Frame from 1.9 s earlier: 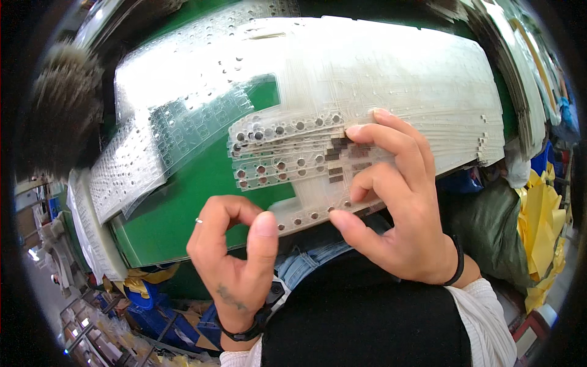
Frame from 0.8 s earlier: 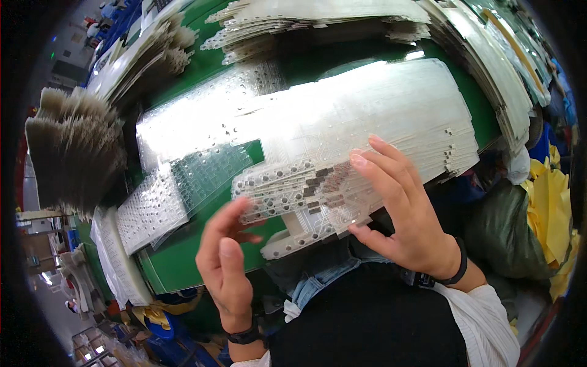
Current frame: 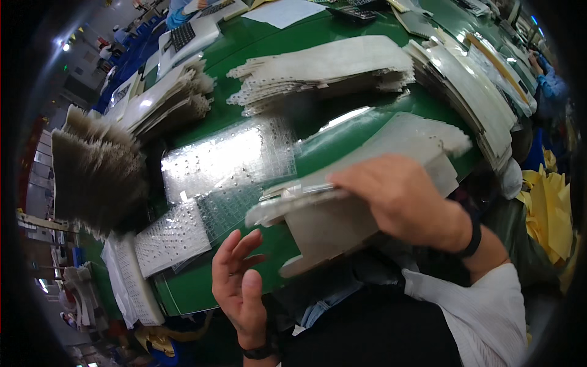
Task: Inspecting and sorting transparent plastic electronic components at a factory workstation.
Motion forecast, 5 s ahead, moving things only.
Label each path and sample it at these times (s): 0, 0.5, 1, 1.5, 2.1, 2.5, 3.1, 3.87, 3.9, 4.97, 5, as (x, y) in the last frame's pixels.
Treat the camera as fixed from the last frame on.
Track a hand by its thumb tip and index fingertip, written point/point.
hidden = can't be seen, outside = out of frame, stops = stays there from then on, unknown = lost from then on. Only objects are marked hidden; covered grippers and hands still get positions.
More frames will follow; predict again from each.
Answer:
bunch of translucent keyboard membranes: (367, 170) (339, 134) (344, 64) (325, 64) stops
left hand: (251, 273)/(234, 233) (237, 282)/(227, 269) (241, 278)/(237, 272) (239, 279)/(235, 271) unknown
right hand: (362, 193)/(340, 178) (354, 139)/(338, 114) (402, 47)/(368, 37) (355, 81)/(337, 64) (382, 231)/(386, 222) (370, 223)/(376, 213) (371, 224)/(377, 213) (404, 281)/(394, 270) (408, 292)/(390, 281) unknown

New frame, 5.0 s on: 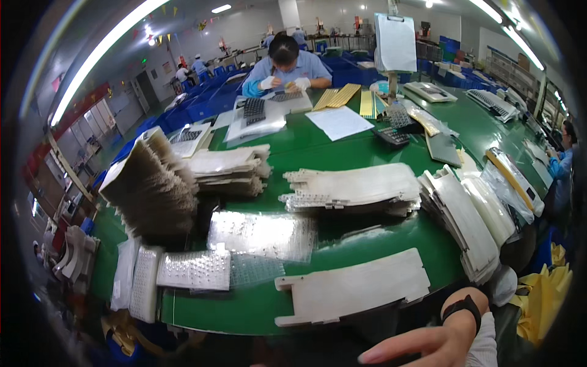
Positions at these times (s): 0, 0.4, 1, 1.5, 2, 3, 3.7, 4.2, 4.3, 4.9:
clear backing sheet with metal domes: (248, 271) (248, 271) (248, 271) (248, 271) (248, 271) (248, 271) (338, 263) (349, 288) (338, 289) (325, 301)
left hand: (276, 339)/(271, 340) (277, 347)/(271, 348) (272, 350)/(264, 351) (262, 355)/(261, 351) (278, 342)/(273, 336) (204, 295)/(202, 278) (289, 320)/(298, 306) (294, 296)/(285, 265) (286, 293)/(280, 265) (285, 311)/(282, 286)

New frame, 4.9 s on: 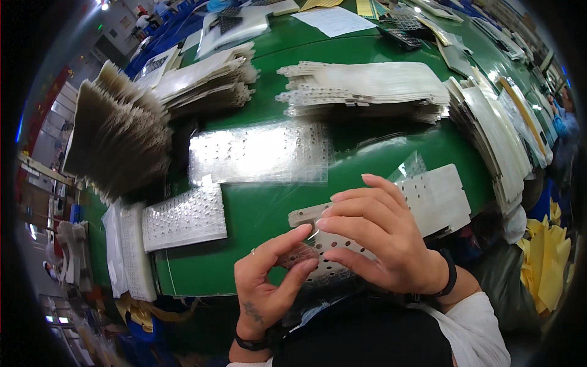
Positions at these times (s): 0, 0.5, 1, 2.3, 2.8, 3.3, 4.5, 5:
clear backing sheet with metal domes: (353, 234) (351, 241) (354, 234) (338, 222) (319, 248) (318, 255) (345, 197) (275, 180)
left hand: (312, 263)/(303, 228) (300, 263)/(294, 247) (302, 255)/(294, 244) (286, 247)/(273, 229) (292, 252)/(284, 245) unknown
right hand: (335, 254)/(325, 225) (318, 254)/(315, 236) (335, 244)/(336, 226) (332, 246)/(302, 210) (311, 249)/(274, 228) (313, 251)/(280, 230) (283, 253)/(225, 215) (356, 251)/(387, 168)

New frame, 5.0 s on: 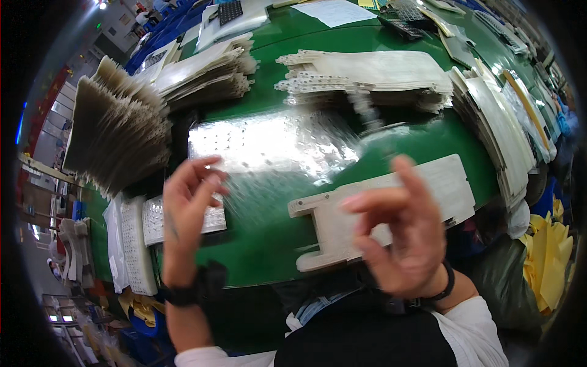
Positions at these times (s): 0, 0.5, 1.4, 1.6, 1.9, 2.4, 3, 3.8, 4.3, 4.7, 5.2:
clear backing sheet with metal domes: (275, 170) (265, 146) stops
clear strip of metal domes: hidden (372, 226) (335, 259) (336, 260) (332, 256) (330, 249) (329, 259) stops
clear strip of metal domes: hidden (382, 186) (340, 214) (336, 216) (336, 208) (331, 225) (326, 225) (338, 193) (336, 196) (334, 199) (353, 190)
clear strip of metal domes: (374, 124) (410, 160) (369, 186) (366, 190) (367, 184) (364, 183) (366, 192) (372, 190) (365, 193) (358, 193) (381, 184)
left hand: (217, 180)/(220, 160) (235, 189)/(226, 166) (311, 265)/(304, 253) (310, 264)/(305, 256) (306, 270)/(302, 264) (306, 268)/(299, 262) (306, 269)/(298, 264) (312, 267)/(304, 270) (312, 267)/(304, 269) (311, 268)/(302, 269) (312, 262)/(298, 258)
right hand: (356, 242)/(388, 152) (403, 227)/(420, 167) (367, 257)/(378, 187) (364, 258)/(375, 190) (358, 253)/(376, 187) (356, 247)/(373, 181) (351, 263)/(374, 195) (354, 257)/(372, 195) (353, 258)/(368, 198) (353, 257)/(361, 201) (341, 259)/(386, 191)

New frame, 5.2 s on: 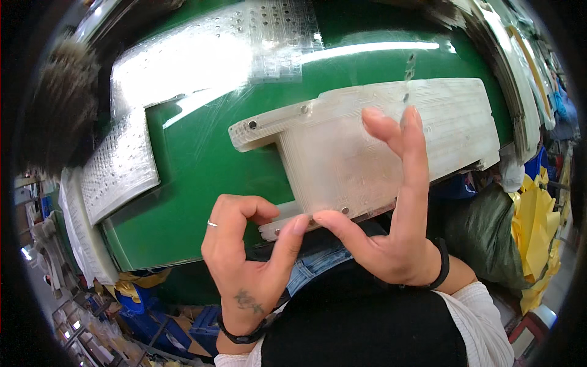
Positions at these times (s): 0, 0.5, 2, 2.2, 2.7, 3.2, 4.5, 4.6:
clear strip of metal domes: (312, 221) (341, 227) (306, 180) stops
clear strip of metal domes: (352, 100) (391, 84) (311, 242) (315, 248) (313, 251) (312, 226) stops
clear strip of metal domes: (407, 92) (445, 82) (347, 108) (338, 120) (323, 153) (376, 111) (347, 114) (346, 116)
translucent keyboard membrane sheet: (367, 147) (380, 141) (386, 112) stops
left hand: (286, 224)/(264, 219) (284, 220)/(276, 208) (268, 273)/(255, 259) (270, 284)/(257, 265) (264, 267)/(250, 258) (278, 233)/(269, 238) (268, 228)/(251, 231) (264, 225)/(245, 228)
right hand: (333, 218)/(422, 105) (393, 196)/(452, 95) (360, 238)/(373, 126) (365, 232)/(368, 129) (362, 242)/(378, 157) (354, 218)/(378, 125) (348, 221)/(354, 130) (344, 227)/(353, 131)

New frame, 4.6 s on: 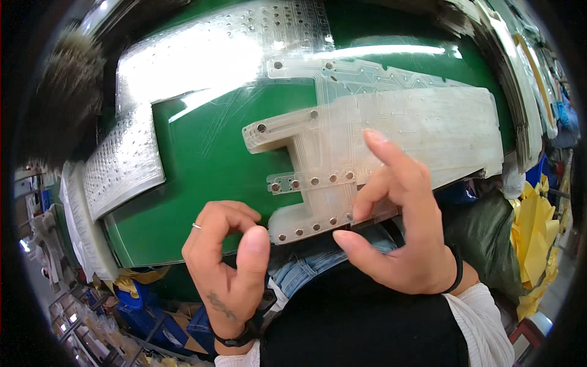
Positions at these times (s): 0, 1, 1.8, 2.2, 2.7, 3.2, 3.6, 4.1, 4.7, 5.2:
clear strip of metal domes: (315, 181) (328, 202) hidden hidden hidden hidden hidden hidden hidden hidden
clear strip of metal domes: (316, 227) (327, 231) (301, 181) stops
clear strip of metal domes: (356, 122) hidden (322, 241) (305, 227) (314, 258) (314, 238) (315, 227) stops
translucent keyboard membrane sheet: (381, 151) (392, 144) (387, 118) stops
left hand: (271, 226)/(253, 229) (276, 239)/(287, 198) (276, 226)/(260, 194) (261, 250)/(256, 245) (262, 269)/(254, 257) (267, 248)/(253, 245) (283, 232)/(271, 237) (283, 231)/(271, 237) (282, 231)/(270, 238) (292, 218)/(277, 209)
right hand: (350, 230)/(363, 137) (359, 212)/(413, 132) (401, 292)/(367, 246) (366, 237)/(374, 172) (362, 244)/(370, 225) (361, 235)/(374, 224) (362, 214)/(367, 215) (363, 214)/(370, 215) (360, 216)/(367, 215) (351, 209)/(364, 201)

